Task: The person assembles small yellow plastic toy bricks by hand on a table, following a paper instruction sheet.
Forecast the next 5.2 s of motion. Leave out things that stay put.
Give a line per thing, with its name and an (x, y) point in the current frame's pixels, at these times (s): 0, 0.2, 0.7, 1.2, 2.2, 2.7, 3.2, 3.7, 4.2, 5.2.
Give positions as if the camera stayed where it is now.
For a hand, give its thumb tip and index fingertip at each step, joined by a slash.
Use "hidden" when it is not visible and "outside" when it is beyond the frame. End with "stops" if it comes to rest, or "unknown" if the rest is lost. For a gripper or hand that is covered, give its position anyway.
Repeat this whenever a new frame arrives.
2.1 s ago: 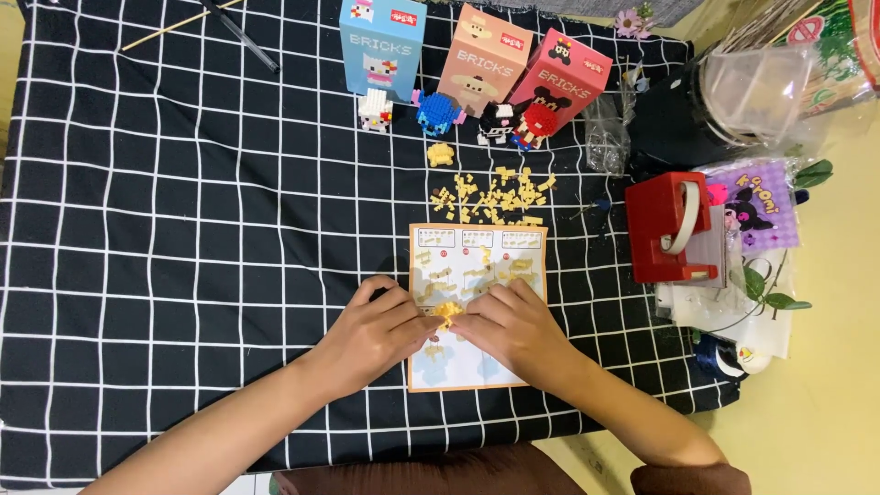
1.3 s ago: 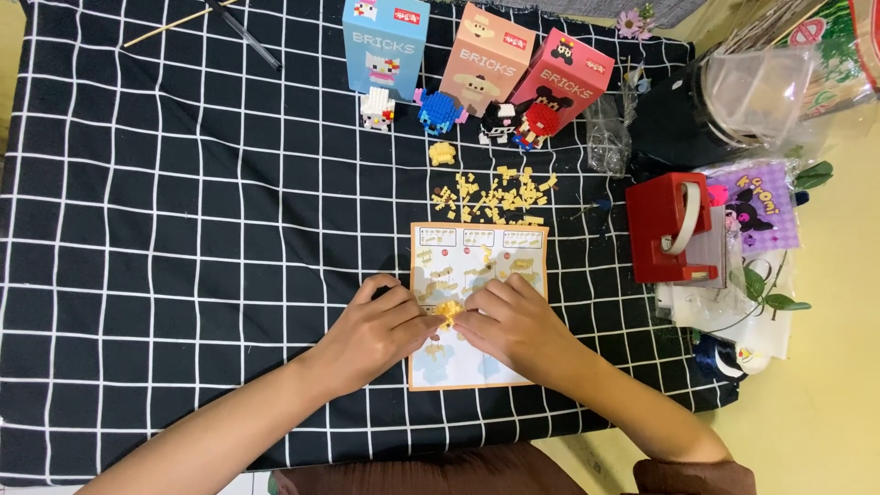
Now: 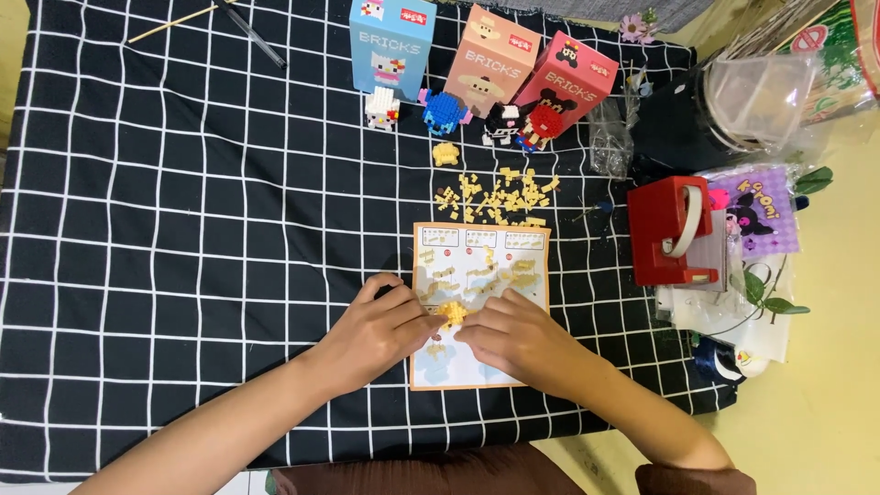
yellow toy brick assembly: (452, 312) (452, 313) (454, 312) (454, 313) (454, 340) stops
left hand: (436, 328)/(437, 326) (435, 328)/(438, 326) (433, 327)/(443, 318) (433, 327)/(444, 316) (432, 352)/(416, 356) (428, 351)/(427, 353) stops
right hand: (467, 338)/(463, 341) (470, 339)/(463, 346) (456, 349)/(466, 341) (459, 342)/(470, 341) (472, 374)/(466, 359) (468, 369)/(468, 362) stops

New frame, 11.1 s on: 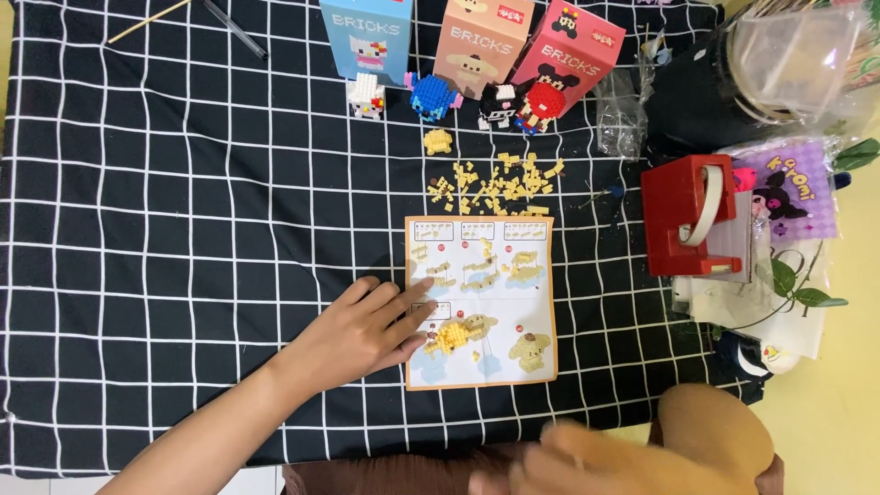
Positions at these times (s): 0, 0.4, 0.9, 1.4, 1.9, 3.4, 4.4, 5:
yellow toy brick assembly: (451, 336) (451, 336) (448, 333) (447, 334) (450, 333) (452, 332) (459, 324) (450, 359)
left hand: (424, 336)/(429, 302) (424, 337)/(428, 302) (424, 338)/(426, 303) (424, 338)/(424, 305) (435, 356)/(438, 330) (438, 352)/(436, 335) (446, 346)/(446, 327) (451, 373)/(447, 349)
right hand: (530, 493)/(478, 460) (482, 366)/(464, 351) (469, 351)/(457, 342) (449, 350)/(460, 341) (448, 354)/(456, 344) (451, 351)/(454, 344) (463, 345)/(461, 344) (461, 373)/(465, 370)

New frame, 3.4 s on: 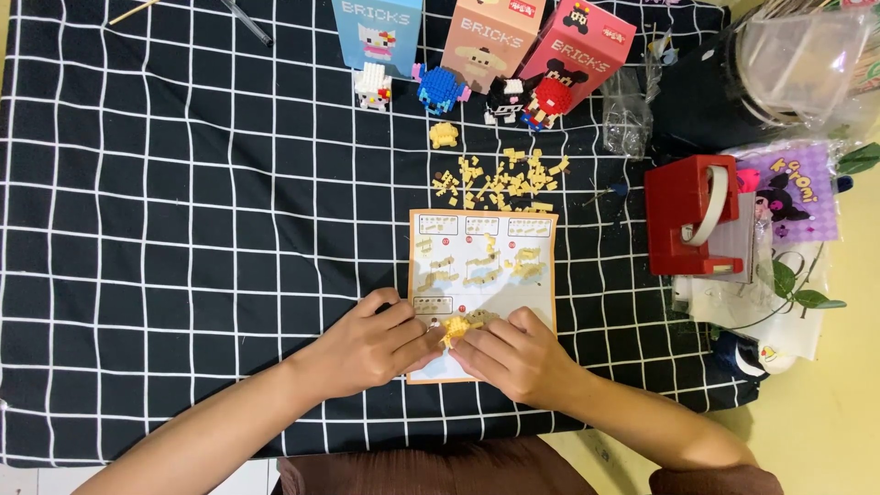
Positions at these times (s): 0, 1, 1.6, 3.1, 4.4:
yellow toy brick assembly: (455, 329) (462, 321) (454, 356) (445, 392) (450, 363)
left hand: (440, 348)/(439, 331) (449, 343)/(449, 324) (454, 370)/(451, 346) (453, 400)/(458, 397) (455, 383)/(456, 356)
right hand: (453, 348)/(457, 341) (466, 342)/(464, 341) (463, 370)/(467, 368) (461, 395)/(468, 388) (466, 370)/(464, 359)

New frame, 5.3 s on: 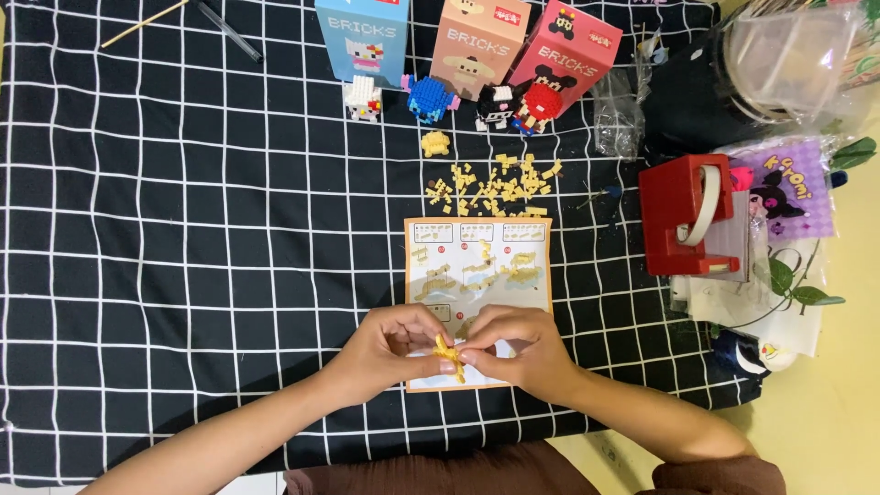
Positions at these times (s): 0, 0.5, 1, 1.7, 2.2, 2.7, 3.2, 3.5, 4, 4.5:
yellow toy brick assembly: (447, 355) (449, 360) (445, 363) (438, 328) (441, 324) (438, 332) (434, 321) (432, 321) (433, 314) (434, 305)
left hand: (451, 371)/(450, 348) (455, 378)/(455, 354) (451, 386)/(447, 366) (427, 356)/(434, 348) (433, 363)/(441, 351) (439, 367)/(437, 340) (429, 342)/(433, 339) (429, 344)/(434, 338) (426, 344)/(433, 338) (426, 331)/(425, 333)
right hand: (463, 356)/(460, 352) (464, 364)/(463, 360) (469, 342)/(468, 331) (467, 333)/(460, 320) (580, 222)/(568, 209) (523, 211)/(521, 209) (483, 317)/(466, 314) (470, 325)/(456, 324) stops

